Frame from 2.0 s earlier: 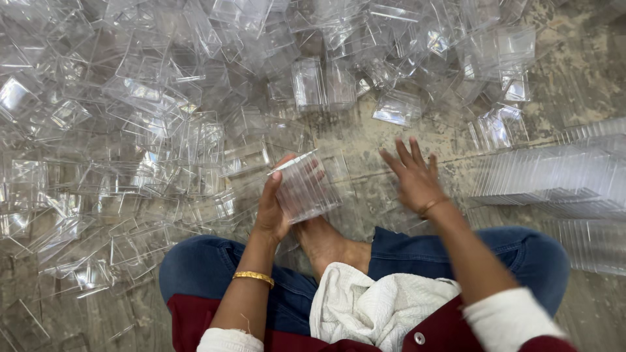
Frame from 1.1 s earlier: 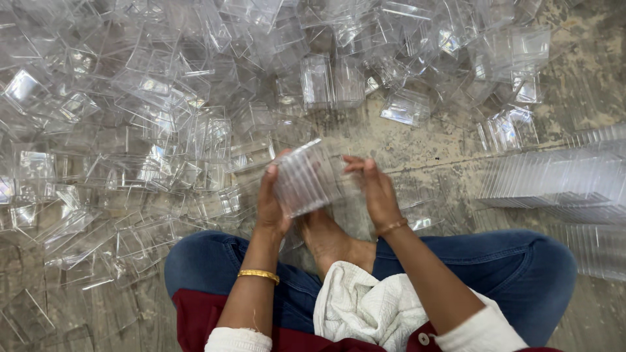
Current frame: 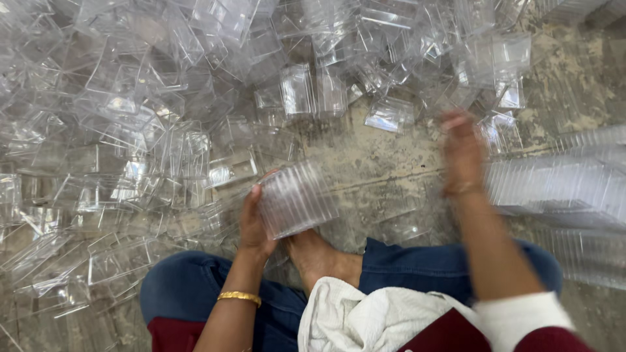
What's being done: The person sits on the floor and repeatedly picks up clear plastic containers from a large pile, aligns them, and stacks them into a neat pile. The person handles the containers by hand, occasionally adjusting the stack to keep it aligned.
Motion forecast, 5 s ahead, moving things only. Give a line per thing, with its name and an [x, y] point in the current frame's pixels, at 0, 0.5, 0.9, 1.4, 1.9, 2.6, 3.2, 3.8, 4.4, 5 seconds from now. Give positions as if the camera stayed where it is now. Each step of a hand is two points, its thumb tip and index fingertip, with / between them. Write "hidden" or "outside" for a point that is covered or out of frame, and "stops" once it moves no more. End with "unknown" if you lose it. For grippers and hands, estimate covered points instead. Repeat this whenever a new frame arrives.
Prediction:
stack of clear plastic containers: [295, 199] [296, 196] [296, 193] [304, 195] [302, 192] [319, 203] [303, 188] [310, 187] [307, 177] [326, 164]
left hand: [257, 187]/[277, 173] [260, 189]/[276, 172] [262, 181]/[276, 164] [270, 178]/[288, 161] [263, 178]/[283, 161] [283, 182]/[300, 168] [263, 175]/[281, 164] [269, 175]/[290, 168] [254, 174]/[279, 159] [299, 182]/[300, 178]
right hand: [465, 118]/[445, 114] [468, 113]/[478, 109] [382, 194]/[387, 161] [369, 189]/[373, 157] [380, 213]/[375, 176] [358, 185]/[351, 179] [346, 195]/[358, 184] [357, 183]/[352, 165] [368, 189]/[363, 161] [351, 184]/[364, 155]

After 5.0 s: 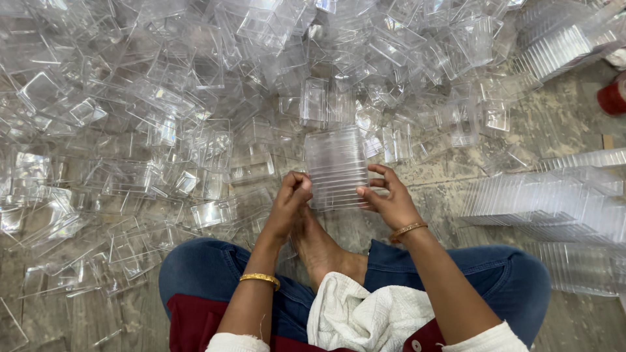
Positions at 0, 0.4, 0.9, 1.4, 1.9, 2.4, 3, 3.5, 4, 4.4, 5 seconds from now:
stack of clear plastic containers: [336, 169] [342, 173] [313, 162] [318, 162] [323, 166] [453, 188] [469, 195] stops
stack of clear plastic containers: hidden hidden hidden hidden hidden hidden hidden [331, 182] [321, 192] [326, 196] [345, 202]
left hand: [307, 187]/[307, 184] [318, 191]/[302, 163] [313, 186]/[291, 169] [321, 190]/[298, 170] [320, 196]/[299, 160] [294, 177]/[296, 155] [326, 209]/[324, 193] [329, 194]/[314, 165] [296, 178]/[306, 164] [309, 180]/[318, 171] [327, 186]/[337, 189]
right hand: [357, 191]/[369, 166] [362, 190]/[364, 184] [342, 196]/[338, 189] [348, 194]/[337, 191] [363, 195]/[378, 153] [427, 206]/[459, 200] [423, 193]/[445, 195] [452, 110]/[463, 102] [494, 127]/[504, 129] [464, 149]/[465, 138] [380, 221]/[373, 201]

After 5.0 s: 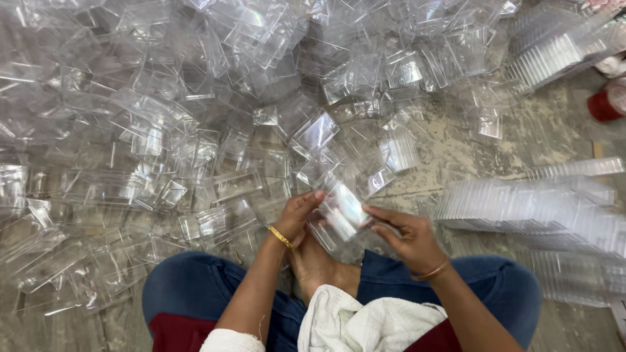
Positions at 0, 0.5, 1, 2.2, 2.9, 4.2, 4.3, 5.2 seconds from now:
stack of clear plastic containers: [337, 210] [330, 219] [320, 203] [330, 213] [317, 194] [318, 194] [320, 194] [319, 187]
left hand: [319, 193]/[330, 196] [315, 193]/[323, 197] [307, 191]/[303, 173] [319, 199]/[316, 183] [288, 179]/[290, 172] [288, 178]/[288, 180] [291, 179]/[292, 182] [284, 177]/[284, 179]
right hand: [373, 230]/[366, 209] [334, 257]/[345, 205] [349, 220]/[340, 202] [349, 211]/[345, 193] [387, 182]/[394, 165] [380, 200]/[381, 177] [384, 199]/[381, 184] [385, 181]/[382, 171]

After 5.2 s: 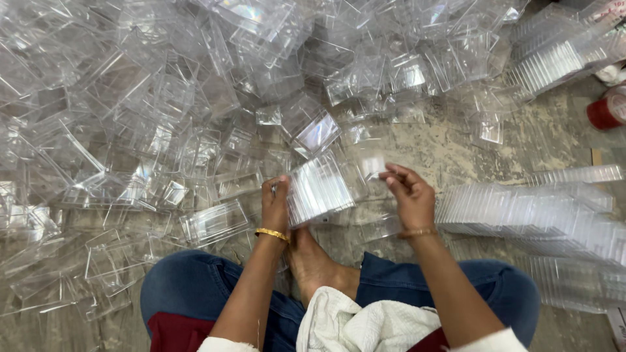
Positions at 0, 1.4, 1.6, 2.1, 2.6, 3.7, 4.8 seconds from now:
stack of clear plastic containers: [319, 189] [328, 188] [325, 188] [328, 192] [335, 196] [318, 225] [325, 225]
left hand: [284, 178]/[284, 180] [292, 175]/[289, 174] [290, 176]/[285, 178] [295, 180]/[286, 179] [305, 183]/[295, 184] [309, 203]/[306, 199] [309, 210]/[307, 204]
right hand: [386, 184]/[383, 173] [384, 179]/[367, 186] [369, 194]/[362, 191] [352, 216]/[371, 178] [360, 219]/[371, 178] [346, 243]/[347, 195] [357, 237]/[365, 196]

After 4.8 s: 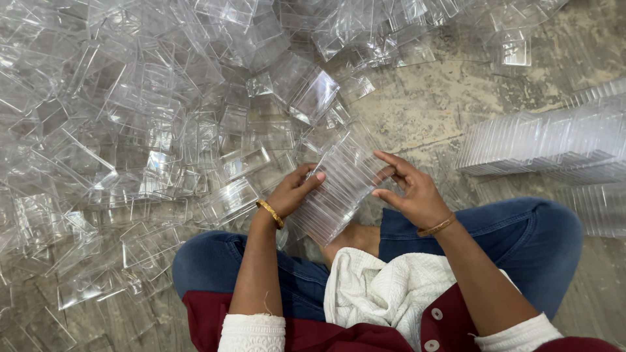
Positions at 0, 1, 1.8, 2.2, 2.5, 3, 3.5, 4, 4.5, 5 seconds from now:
stack of clear plastic containers: [338, 188] [340, 186] [334, 198] [351, 196] [433, 169] [467, 144] stops
stack of clear plastic containers: hidden hidden hidden hidden hidden hidden hidden [314, 166] [322, 176] [323, 181]
left hand: [322, 176]/[321, 170] [307, 176]/[312, 176] [312, 176]/[315, 172] [321, 170]/[324, 174] [319, 155]/[309, 131] [310, 160]/[300, 148] [283, 152]/[282, 146] [293, 152]/[293, 138] [307, 158]/[308, 153] [312, 158]/[311, 148]
right hand: [374, 195]/[377, 152] [373, 195]/[379, 151] [364, 207]/[362, 164] [368, 217]/[371, 178] [413, 184]/[436, 176] [384, 175]/[411, 165] [352, 189]/[351, 177] [350, 144]/[347, 139] [336, 149]/[327, 143] [381, 165]/[390, 147]

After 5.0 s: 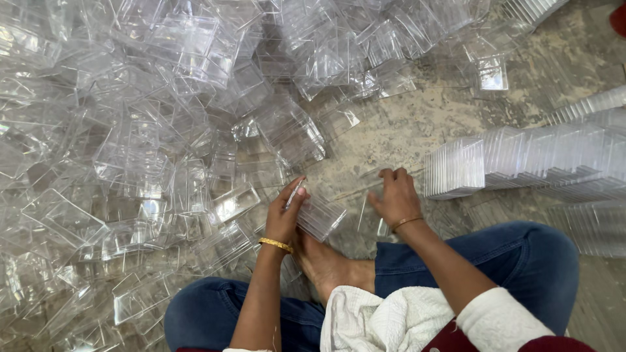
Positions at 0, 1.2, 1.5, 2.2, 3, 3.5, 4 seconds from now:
stack of clear plastic containers: [317, 212] [332, 225] [331, 212] [404, 190] [305, 193] [296, 184] [286, 181]
left hand: [304, 191]/[303, 180] [326, 203]/[329, 190] [319, 169]/[316, 156] [329, 192]/[322, 172] [296, 188]/[284, 177] [271, 182]/[262, 174] [259, 180]/[253, 171]
right hand: [374, 191]/[382, 173] [335, 197]/[334, 196] [332, 223]/[339, 177] [389, 199]/[428, 167] [388, 210]/[385, 184] [330, 173]/[324, 178] [363, 192]/[359, 178]

